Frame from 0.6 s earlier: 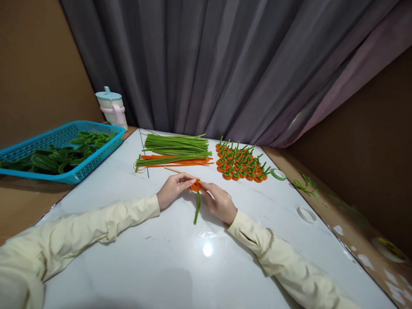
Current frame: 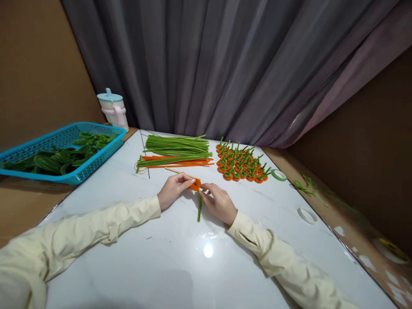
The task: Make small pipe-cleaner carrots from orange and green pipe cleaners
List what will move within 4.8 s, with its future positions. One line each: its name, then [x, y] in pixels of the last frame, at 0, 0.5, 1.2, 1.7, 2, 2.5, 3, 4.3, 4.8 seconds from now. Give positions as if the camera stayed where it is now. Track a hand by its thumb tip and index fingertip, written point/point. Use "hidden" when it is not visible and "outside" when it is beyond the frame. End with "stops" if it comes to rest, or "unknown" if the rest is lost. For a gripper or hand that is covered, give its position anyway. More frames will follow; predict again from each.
orange pipe-cleaner carrot with green stem: [196, 185] [197, 185] [199, 186] [200, 187] [199, 187] [196, 190] [197, 190] [191, 193] [186, 187]
left hand: [197, 180]/[195, 183] [197, 181]/[194, 185] [192, 188]/[198, 185] [192, 189]/[197, 188] [196, 198]/[201, 181] [196, 196]/[199, 186] [196, 197]/[201, 185] [197, 187]/[196, 191] [194, 183]/[191, 188]
right hand: [203, 193]/[200, 189] [204, 192]/[199, 190] [208, 188]/[202, 189] [211, 189]/[203, 192] [209, 188]/[202, 191] [206, 191]/[201, 189] [206, 195]/[203, 190] [209, 190]/[198, 190] [207, 188]/[198, 182]

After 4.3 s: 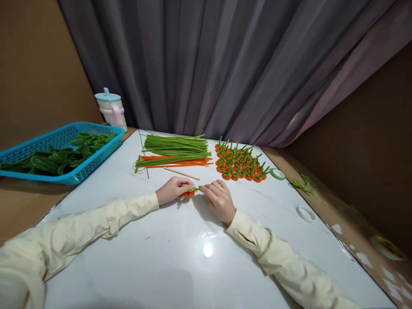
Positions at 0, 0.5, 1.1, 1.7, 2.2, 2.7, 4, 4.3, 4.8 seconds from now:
orange pipe-cleaner carrot with green stem: [190, 192] [185, 187] [185, 189] [190, 193] [190, 189] hidden [205, 165] stops
thin wooden stick: [181, 173] [181, 173] [181, 173] [181, 173] [181, 173] [181, 170] [220, 169] [216, 165] [232, 162]
left hand: [196, 187]/[195, 191] [193, 182]/[191, 188] [193, 184]/[190, 189] [197, 187]/[196, 194] [194, 182]/[196, 189] [192, 184]/[198, 183] [206, 163]/[208, 162] [203, 161]/[207, 158] [205, 163]/[206, 162]
right hand: [208, 190]/[197, 189] [206, 188]/[197, 181] [251, 111]/[240, 119] [180, 175]/[179, 174] [186, 179]/[180, 172] [193, 171]/[186, 173] [222, 170]/[217, 167] [212, 163]/[209, 169] [224, 163]/[214, 158]

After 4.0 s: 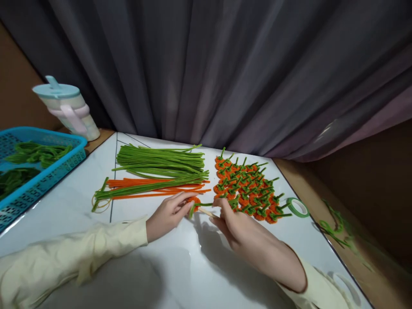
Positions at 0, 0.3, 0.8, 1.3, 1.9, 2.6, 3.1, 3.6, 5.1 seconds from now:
orange pipe-cleaner carrot with green stem: [194, 204] [192, 198] [192, 202] [191, 203] [189, 205] [188, 201] [179, 188] [180, 188] [189, 211]
thin wooden stick: [216, 217] [211, 209] [236, 208] [234, 212] [248, 216] [270, 223] [232, 192] [211, 176] [201, 218]
left hand: [195, 204]/[199, 196] [191, 200]/[198, 191] [194, 202]/[197, 196] [192, 207]/[197, 200] [190, 207]/[197, 202] [187, 196]/[190, 193] [176, 184]/[180, 181] [176, 185]/[181, 181] [189, 211]/[196, 209]
right hand: [218, 222]/[212, 211] [203, 208]/[200, 214] [222, 207]/[209, 196] [215, 209]/[202, 197] [211, 216]/[197, 202] [246, 210]/[223, 194] [212, 188]/[210, 190] [221, 186]/[217, 185] [217, 225]/[198, 211]

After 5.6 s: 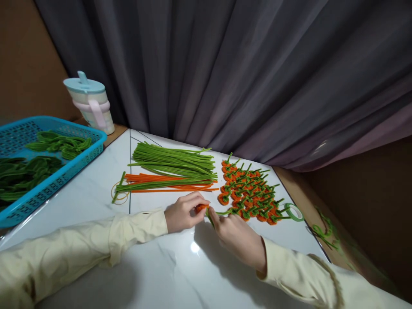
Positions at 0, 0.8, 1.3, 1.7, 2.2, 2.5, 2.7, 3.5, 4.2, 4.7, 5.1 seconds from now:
orange pipe-cleaner carrot with green stem: [202, 209] [201, 207] [202, 209] [207, 212] [207, 215] [207, 216] [206, 215] [204, 211] [205, 208] [207, 216] [207, 219]
thin wooden stick: [221, 226] [236, 247] [236, 248] [246, 251] [247, 255] [249, 253] [249, 253] [246, 252] [230, 252] stops
left hand: [204, 208]/[211, 207] [204, 206]/[210, 203] [204, 210]/[212, 207] [206, 230]/[217, 206] [210, 227]/[216, 209] [209, 221]/[214, 210] [205, 215]/[212, 210] [205, 206]/[210, 207] [212, 202]/[207, 205] [215, 211]/[211, 212] [211, 211]/[213, 218]
right hand: [223, 223]/[210, 214] [209, 219]/[202, 213] [206, 215]/[200, 215] [212, 216]/[206, 217] [211, 218]/[202, 217] [212, 218]/[202, 219] [212, 218]/[198, 215] [213, 218]/[199, 213] [214, 220]/[211, 212] [216, 223]/[210, 216] [214, 222]/[210, 221]

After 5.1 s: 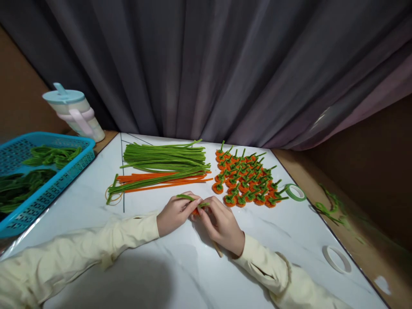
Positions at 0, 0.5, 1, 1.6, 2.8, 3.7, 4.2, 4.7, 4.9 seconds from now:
orange pipe-cleaner carrot with green stem: [196, 209] [198, 209] [196, 204] [198, 206] [202, 204] [201, 199] [196, 203] stops
left hand: [199, 200]/[203, 207] [199, 201]/[201, 209] [200, 197]/[200, 202] [196, 201]/[202, 201] [198, 208]/[198, 208] [200, 199]/[193, 201] [194, 210]/[194, 207] [198, 206]/[196, 215] [200, 206]/[198, 215]
right hand: [203, 211]/[199, 210] [205, 206]/[203, 212] [204, 210]/[202, 209] [203, 214]/[201, 214] [207, 214]/[204, 216] [208, 201]/[209, 211] [204, 211]/[201, 215] [211, 212]/[200, 201] [210, 214]/[201, 202]

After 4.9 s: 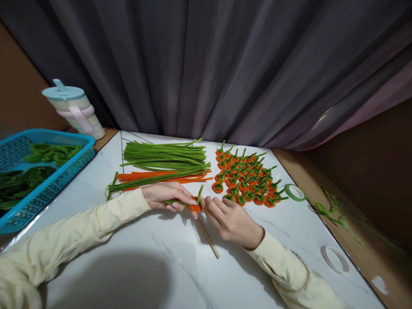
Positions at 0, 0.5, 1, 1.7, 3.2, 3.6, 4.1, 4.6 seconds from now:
orange pipe-cleaner carrot with green stem: [196, 205] [199, 203] [199, 198] [197, 199] [198, 194] [195, 192] [197, 196] [199, 200]
thin wooden stick: [206, 233] [206, 233] [206, 233] [206, 233] [203, 230] [206, 222] [210, 210] [207, 205]
left hand: [201, 205]/[198, 214] [203, 204]/[204, 212] [203, 200]/[204, 197] [200, 200]/[201, 195] [197, 194]/[200, 189] [196, 187]/[198, 186] [198, 193]/[202, 191] [196, 198]/[203, 196]
right hand: [210, 213]/[201, 201] [209, 210]/[204, 204] [213, 202]/[205, 192] [211, 205]/[197, 195] [204, 212]/[203, 212] [208, 217]/[202, 214] [234, 226]/[209, 208] [216, 215]/[203, 198]

